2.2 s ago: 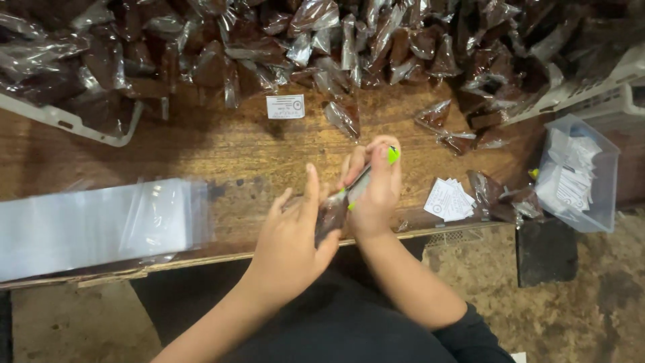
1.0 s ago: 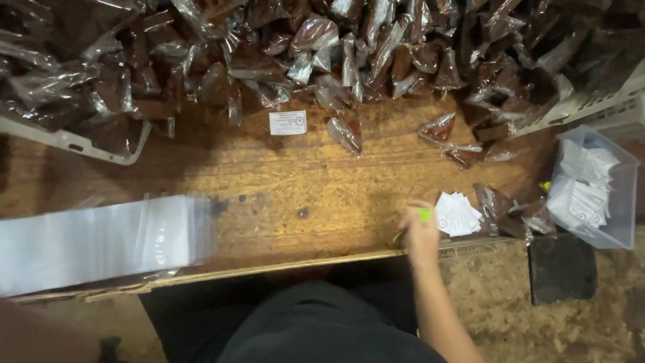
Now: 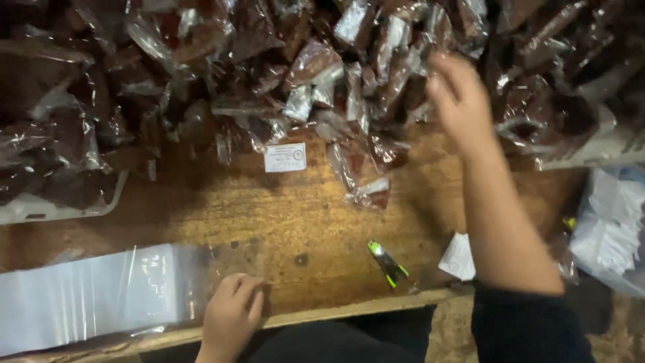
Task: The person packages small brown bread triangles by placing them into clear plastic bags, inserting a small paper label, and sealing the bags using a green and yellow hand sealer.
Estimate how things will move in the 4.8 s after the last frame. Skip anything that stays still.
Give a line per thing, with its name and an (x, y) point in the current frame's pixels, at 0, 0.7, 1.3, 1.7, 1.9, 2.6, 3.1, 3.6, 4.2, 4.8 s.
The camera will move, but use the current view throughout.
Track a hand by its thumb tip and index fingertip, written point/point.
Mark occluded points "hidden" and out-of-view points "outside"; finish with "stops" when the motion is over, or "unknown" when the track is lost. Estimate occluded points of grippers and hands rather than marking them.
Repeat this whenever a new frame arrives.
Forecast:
long clear plastic bag: (220, 274) (203, 265) (199, 258) (190, 252) (186, 256) (191, 260) (190, 257) (189, 257) (220, 260) (232, 273)
wrapped brown bread triangle: hidden hidden (357, 202) (314, 206) (306, 223) (303, 270) (317, 272) (289, 291) (259, 269) (265, 280)
wrapped brown bread triangle: hidden hidden hidden hidden hidden (327, 308) (327, 308) (327, 308) (327, 308) (365, 273)
left hand: (258, 292)/(261, 281) (257, 297)/(256, 299) (261, 288)/(268, 278) (255, 291)/(260, 266) (252, 290)/(256, 263) (252, 290)/(253, 266) (250, 293)/(254, 269) (250, 301)/(247, 265) (262, 310)/(273, 276) (329, 288)/(332, 284)
right hand: (433, 81)/(434, 59) (333, 147)/(349, 116) (354, 239)/(358, 217) (314, 243)/(313, 220) (312, 255)/(303, 224) (300, 314)/(268, 312) (311, 242)/(328, 229) (278, 273)/(270, 265) (264, 296)/(261, 275) (365, 264)/(374, 245)

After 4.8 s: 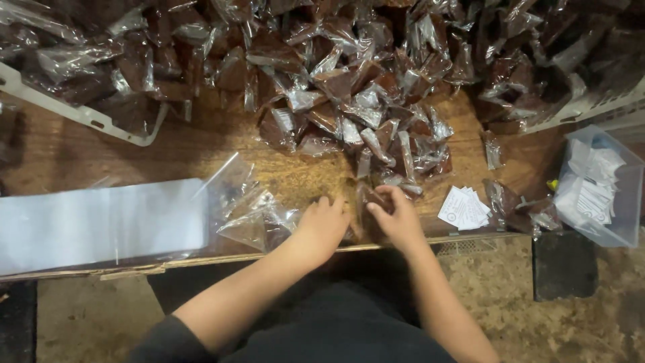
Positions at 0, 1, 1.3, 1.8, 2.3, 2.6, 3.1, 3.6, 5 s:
long clear plastic bag: (252, 210) (252, 206) (258, 206) (292, 195) (299, 177) (301, 179) (255, 179) (245, 182) (268, 196)
wrapped brown bread triangle: (371, 207) (336, 201) (319, 220) (316, 190) (311, 174) (312, 179) hidden hidden hidden
wrapped brown bread triangle: hidden hidden hidden hidden (364, 163) (364, 163) (364, 163) (352, 154) hidden
left hand: (339, 223)/(341, 220) (298, 238)/(295, 230) (290, 231)/(296, 204) (299, 212)/(302, 192) (294, 178)/(276, 153) (303, 175)/(293, 154) (307, 189)/(307, 178) (283, 198)/(287, 184) (277, 131)/(250, 108)
right hand: (369, 206)/(377, 190) (338, 221)/(335, 189) (330, 232)/(320, 198) (325, 190)/(339, 175) (322, 184)/(322, 164) (328, 200)/(322, 187) (353, 175)/(374, 151) (356, 172)/(357, 147) (399, 200)/(396, 177)

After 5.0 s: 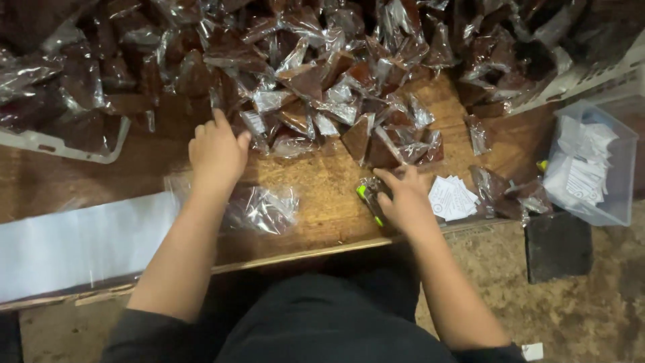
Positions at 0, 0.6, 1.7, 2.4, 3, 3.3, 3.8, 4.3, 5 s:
long clear plastic bag: (242, 207) (242, 207) (218, 211) (210, 205) (230, 210) (229, 207) (279, 197) (287, 191) (274, 197)
wrapped brown bread triangle: (294, 145) (294, 145) (294, 145) (345, 210) (307, 225) (303, 213) hidden hidden hidden
left hand: (247, 136)/(216, 113) (306, 178)/(316, 190) (309, 227)/(311, 213) (330, 199)/(330, 192) (284, 229)/(295, 198) (297, 230)/(302, 193) (314, 197)/(315, 164) (305, 192)/(280, 160) (288, 199)/(261, 174)
right hand: (381, 196)/(377, 173) (310, 201)/(321, 171) (304, 238)/(295, 231) (339, 229)/(349, 214) (311, 204)/(308, 212) (305, 226)/(311, 198) (321, 207)/(320, 204) (431, 208)/(446, 178) (471, 195)/(467, 187)

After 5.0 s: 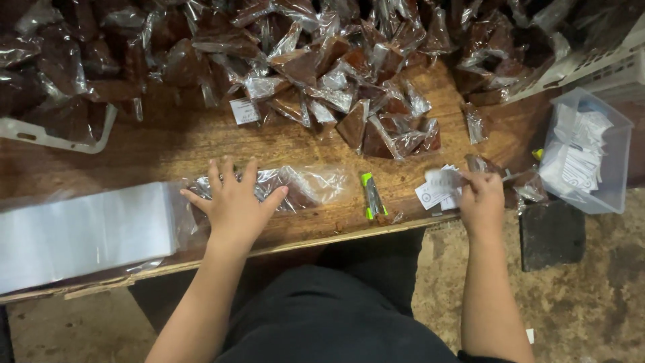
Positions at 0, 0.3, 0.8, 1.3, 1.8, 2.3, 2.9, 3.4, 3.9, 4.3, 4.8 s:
long clear plastic bag: (267, 189) (263, 190) (259, 192) (257, 189) (252, 193) (258, 190) (243, 195) (270, 214) (298, 222) (270, 232) (299, 233)
small white paper label: (444, 182) (445, 171) (445, 169) (316, 179) (298, 187) (284, 179) (253, 194) hidden hidden hidden hidden
left hand: (282, 190)/(254, 165) (272, 189)/(242, 165) (270, 191)/(239, 165) (255, 218)/(241, 172) (243, 197)/(229, 167) (257, 185)/(251, 168) (254, 223)/(245, 180) (283, 248)/(260, 177) (297, 240)/(302, 235) (280, 244)/(274, 237) (318, 235)/(309, 233)
right hand: (467, 185)/(463, 178) (467, 179)/(468, 175) (465, 178)/(466, 173) (340, 178)/(335, 170) (317, 182)/(316, 174) (321, 170)/(313, 170) (291, 180)/(290, 179) (291, 270)/(266, 235) (405, 132)/(394, 130) (333, 213)/(350, 224) (305, 208)/(316, 177)

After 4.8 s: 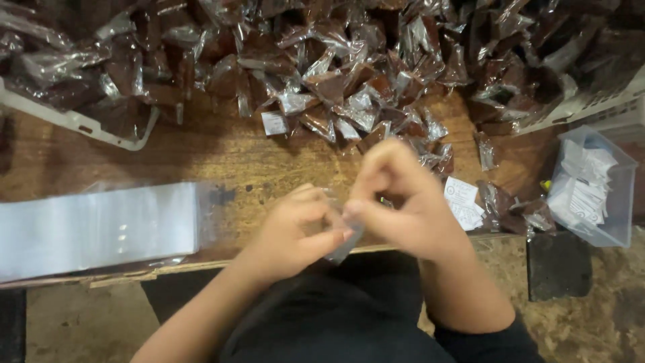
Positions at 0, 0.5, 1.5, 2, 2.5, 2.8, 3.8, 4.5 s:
green and yellow stapler: hidden hidden (412, 222) (416, 208) (432, 200) (379, 205) hidden (394, 197)
long clear plastic bag: (338, 230) (337, 227) (351, 228) (342, 221) (82, 227) hidden hidden hidden
wrapped brown bread triangle: hidden hidden hidden hidden hidden hidden (324, 194) (299, 205)
left hand: (352, 234)/(344, 232) (340, 223)/(333, 223) (359, 217)/(367, 199) (372, 248)/(359, 194) (285, 239)/(259, 185) (231, 196)/(219, 162) (241, 232)/(244, 224) (107, 221)/(79, 188)
right hand: (346, 207)/(360, 178) (334, 198)/(337, 186) (427, 224)/(389, 221) (425, 176)/(399, 206) (462, 171)/(434, 184) (367, 208)/(372, 205) (340, 211)/(334, 190) (298, 226)/(297, 194)

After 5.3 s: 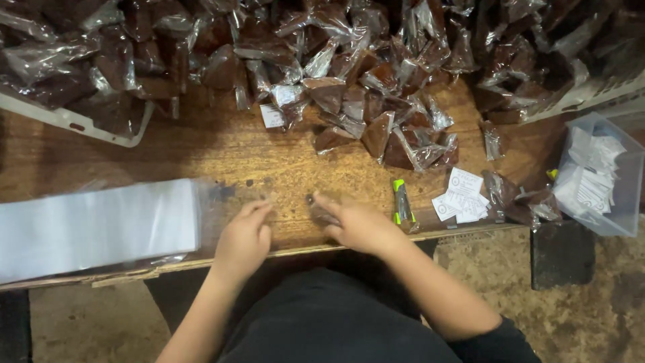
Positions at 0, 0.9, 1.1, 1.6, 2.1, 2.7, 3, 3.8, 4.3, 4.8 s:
long clear plastic bag: (234, 207) (231, 178) (229, 180) (226, 182) (230, 191) (265, 184) (238, 193) (234, 187) stops
wrapped brown bread triangle: (322, 210) (267, 189) (262, 188) (261, 190) (259, 195) (269, 189) (262, 189) (242, 192) (238, 193) (233, 189)
wrapped brown bread triangle: (335, 139) (335, 139) (325, 143) (323, 169) (322, 197) (293, 186) (286, 201) hidden hidden (261, 196)
wrapped brown bread triangle: hidden hidden hidden hidden hidden hidden hidden (319, 137) (300, 142) (300, 142)
wrapped brown bread triangle: (379, 135) (379, 135) (379, 135) (379, 135) (379, 135) (379, 135) hidden hidden (349, 180) (357, 132)
left hand: (263, 227)/(275, 208) (285, 221)/(290, 188) (286, 218)/(289, 187) (281, 216)/(286, 188) (284, 220)/(288, 187) (276, 188)/(239, 167) (306, 213)/(282, 166) (292, 217)/(293, 211) (295, 218)/(300, 211) (245, 203)/(253, 185)
right hand: (322, 228)/(311, 193) (311, 207)/(306, 203) (335, 156)/(331, 136) (304, 123)/(307, 81) (334, 208)/(316, 187) (310, 190)/(306, 178) (332, 145)/(327, 140) (330, 171)/(319, 139) (354, 176)/(348, 171) (349, 149)/(367, 141)

